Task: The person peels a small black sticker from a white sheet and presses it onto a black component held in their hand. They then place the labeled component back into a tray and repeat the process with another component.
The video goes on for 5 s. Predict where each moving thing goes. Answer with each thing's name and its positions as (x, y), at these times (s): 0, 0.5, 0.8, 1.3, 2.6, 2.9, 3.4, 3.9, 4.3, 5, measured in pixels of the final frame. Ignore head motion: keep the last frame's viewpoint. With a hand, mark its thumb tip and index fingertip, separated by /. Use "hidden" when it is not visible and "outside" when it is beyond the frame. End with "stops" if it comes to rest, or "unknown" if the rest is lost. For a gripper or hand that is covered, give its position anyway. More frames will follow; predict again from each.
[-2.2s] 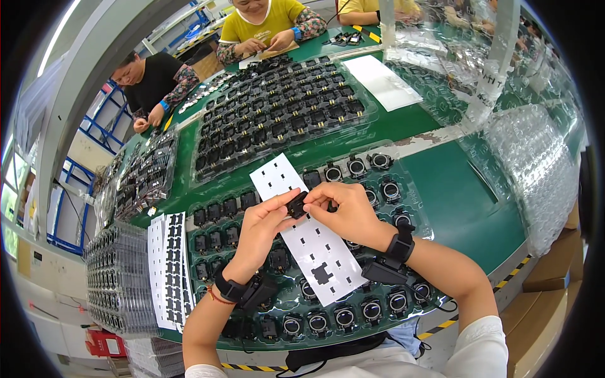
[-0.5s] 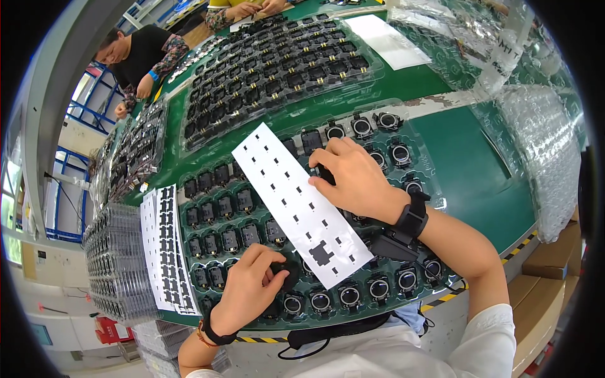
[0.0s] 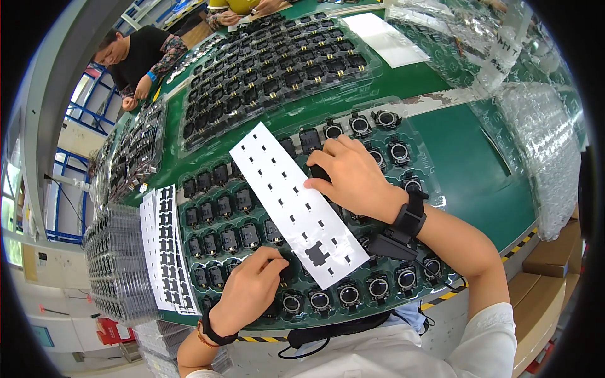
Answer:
white sticker sheet, nearly empty: (294, 205) (294, 205) (294, 205) (286, 196) (249, 165) (252, 166) (251, 167) (141, 204) (151, 252) (152, 246)
small black sticker 1: (318, 254) (318, 255) (316, 255) (313, 236) (294, 172) (292, 171) (292, 175) (294, 169) (287, 175) (291, 173)
left hand: (277, 273)/(284, 265) (284, 268)/(283, 260) (304, 270)/(291, 263) (297, 253)/(285, 241) (288, 190)/(288, 180) (290, 189)/(281, 165) (288, 187)/(279, 166) (136, 241)/(133, 223) (151, 289)/(143, 277) (178, 288)/(161, 272)
right hand: (313, 182)/(315, 165) (311, 179)/(321, 171) (310, 190)/(325, 183) (299, 184)/(300, 174) (300, 187)/(307, 178) (301, 183)/(303, 175) (302, 181)/(302, 177) (317, 160)/(303, 157) (317, 166)/(305, 164) (319, 171)/(306, 159)

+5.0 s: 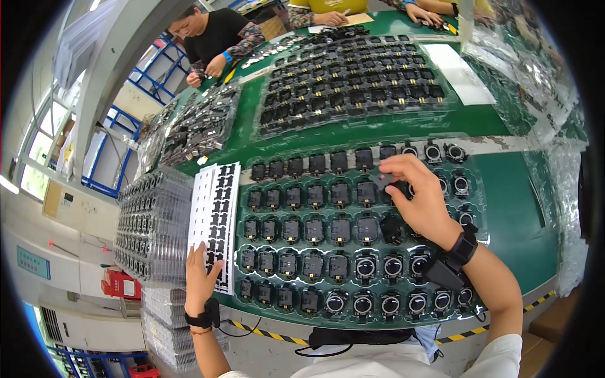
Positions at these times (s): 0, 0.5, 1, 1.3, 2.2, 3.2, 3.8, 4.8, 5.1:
black plastic component 2: (366, 267) (366, 267) hidden hidden (346, 211) (361, 203) (364, 201) (359, 268) (365, 267)
small black sticker 1: (384, 180) (380, 173) (368, 213) (366, 216) (366, 207) (365, 202) (365, 201) hidden hidden
left hand: (214, 264)/(201, 245) (269, 290)/(263, 264) (373, 270)/(355, 268) (371, 271)/(352, 269) (344, 228)/(337, 199) (362, 219)/(349, 196) (363, 216)/(349, 194) (358, 270)/(362, 257) (352, 259)/(354, 243)
right hand: (392, 184)/(384, 171) (391, 177)/(387, 170) (378, 207)/(375, 203) (374, 215)/(373, 210) (370, 200)/(366, 196) (370, 204)/(373, 197) (372, 199)/(386, 184) (381, 187)/(384, 184) (382, 188)/(383, 186)

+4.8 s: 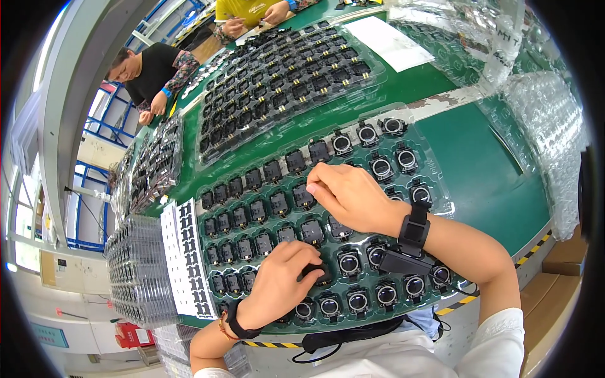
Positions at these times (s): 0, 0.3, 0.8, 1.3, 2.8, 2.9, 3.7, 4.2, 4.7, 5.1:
white sticker sheet, nearly empty: (174, 260) (174, 260) (174, 260) (164, 235) (174, 261) stops
white sheet full of black stickers: (192, 257) (192, 257) (192, 257) (192, 257) (406, 193) (406, 193) (411, 203) (389, 185) (399, 178) (399, 178)
small black sticker 2: hidden hidden hidden hidden (336, 197) (335, 197) (341, 191) (366, 157) (342, 175) (342, 165)
left hand: (318, 274)/(317, 261) (306, 265)/(302, 250) (205, 267)/(188, 257) (184, 270)/(179, 266) (352, 211)/(345, 203) (352, 213)/(344, 205) (350, 205)/(348, 186) (324, 185)/(314, 171) (364, 264)/(346, 260) (345, 262)/(337, 248)
right hand: (314, 189)/(319, 183) (315, 189)/(317, 186) (319, 191)/(321, 188) (316, 191)/(314, 185) (351, 215)/(345, 198) (350, 216)/(345, 199) (353, 195)/(353, 192) (367, 168)/(364, 157) (356, 180)/(352, 164) (359, 172)/(355, 165)

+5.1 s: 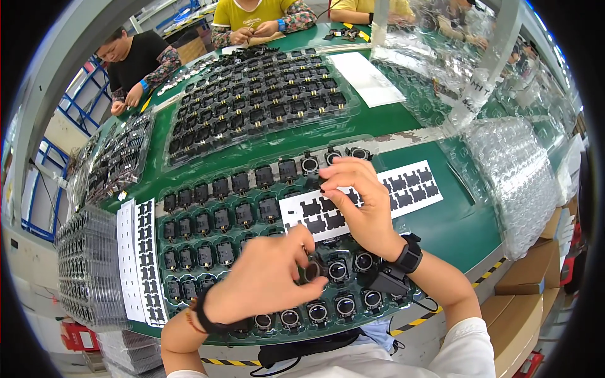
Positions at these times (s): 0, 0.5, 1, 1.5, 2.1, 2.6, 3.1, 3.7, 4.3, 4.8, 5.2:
white sheet full of black stickers: (363, 201) (363, 201) (363, 201) (363, 201) (363, 201) (362, 205) (350, 210) (354, 216) (356, 226) (326, 216) (326, 216)
black plastic component 3: (313, 270) (294, 221) (296, 222) (307, 220) (302, 251) (313, 278) stops
black plastic component 4: (264, 321) (264, 321) (264, 321) (264, 321) (264, 321) (264, 321) (264, 321) (264, 321) (264, 321) (264, 321) (271, 283)
small black sticker 2: (315, 182) (299, 217) (299, 220) (308, 219) hidden hidden hidden hidden hidden hidden hidden
small black sticker 3: (311, 208) (311, 208) (311, 208) (311, 208) (311, 208) (313, 198) (308, 199) (301, 209) (309, 207) (316, 190) (301, 215)
small black sticker 4: hidden hidden hidden hidden hidden hidden (329, 200) hidden hidden (280, 220) (280, 220)
left hand: (310, 273)/(303, 260) (292, 241)/(284, 212) (297, 237)/(288, 214) (309, 236)/(295, 218) (304, 260)/(302, 234) (313, 282)/(313, 265) (292, 225)/(264, 195) (304, 228)/(285, 189) (306, 227)/(291, 195) (245, 282)/(234, 266) (273, 328)/(257, 314)
right hand: (330, 191)/(328, 183) (312, 218)/(309, 210) (309, 222)/(308, 216) (317, 216)/(322, 204) (330, 212)/(320, 185) (339, 188)/(331, 181) (334, 193)/(327, 186) (312, 225)/(314, 218) (319, 208)/(316, 204) (327, 201)/(325, 187) (318, 215)/(313, 207)

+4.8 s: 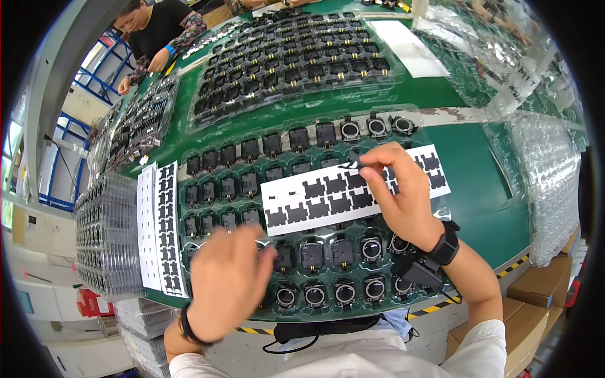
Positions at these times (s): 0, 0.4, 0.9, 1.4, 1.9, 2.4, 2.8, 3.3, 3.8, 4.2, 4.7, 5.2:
white sheet full of black stickers: (355, 192) (355, 192) (355, 192) (355, 192) (355, 192) (355, 192) (353, 193) (343, 191) (342, 191) (340, 197) (361, 193) (367, 200)
black plastic component 4: (286, 297) (299, 255) (315, 194) (325, 192) (328, 197) (329, 199) (292, 268) (286, 302) stops
small black sticker 3: (354, 159) (336, 185) (336, 184) (329, 188) (329, 194) (327, 198) hidden hidden hidden hidden hidden hidden
small black sticker 4: (314, 189) (314, 189) hidden hidden hidden hidden (313, 186) (309, 180) (308, 180) (308, 192) (323, 188) (338, 185)
left hand: (268, 256)/(257, 238) (292, 306)/(278, 291) (316, 218)/(306, 183) (326, 212)/(314, 183) (332, 215)/(319, 188) (328, 217)/(316, 188) (287, 276)/(285, 253) (281, 304)/(275, 302) (279, 298)/(275, 301) (288, 230)/(260, 179) (314, 214)/(311, 175) (329, 210)/(322, 183)
right hand: (365, 172)/(364, 156) (355, 186)/(350, 177) (351, 183)/(352, 174) (341, 196)/(345, 188) (340, 198)/(346, 190) (347, 194)/(354, 168) (360, 178)/(356, 156) (367, 170)/(361, 163) (366, 170)/(361, 163) (364, 177)/(358, 165) (339, 204)/(339, 175) (338, 206)/(344, 188)

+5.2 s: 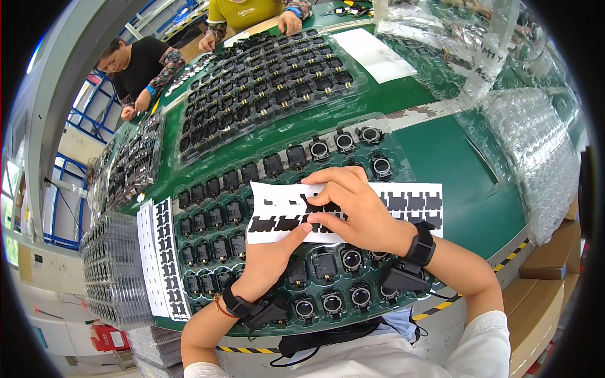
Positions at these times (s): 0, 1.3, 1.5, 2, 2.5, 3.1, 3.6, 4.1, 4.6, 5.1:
white sheet full of black stickers: (345, 212) (337, 220) (337, 220) (337, 220) (337, 220) (337, 220) (337, 220) (337, 220) (337, 220) (331, 220)
black plastic component 5: (304, 308) (304, 308) (300, 297) (286, 263) (293, 222) (298, 220) (305, 225) (300, 230) (288, 283) (306, 310)
small black sticker 4: (311, 202) (326, 178) (319, 186) (313, 187) (299, 216) (301, 217) (306, 223) (301, 229) hidden hidden
left hand: (308, 226)/(299, 202) (305, 308)/(284, 299) (320, 310)/(300, 304) (291, 284)/(292, 248) (294, 240)/(285, 211) (298, 236)/(289, 212) (309, 242)/(295, 220) (301, 245)/(286, 222) (288, 295)/(289, 269) (303, 312)/(303, 307)
right hand: (316, 221)/(318, 204) (327, 190)/(326, 167) (328, 194)/(326, 174) (330, 194)/(326, 185) (314, 225)/(311, 217) (315, 225)/(312, 220) (314, 226)/(317, 220) (320, 224)/(337, 218) (332, 212)/(324, 195) (332, 203)/(324, 196)

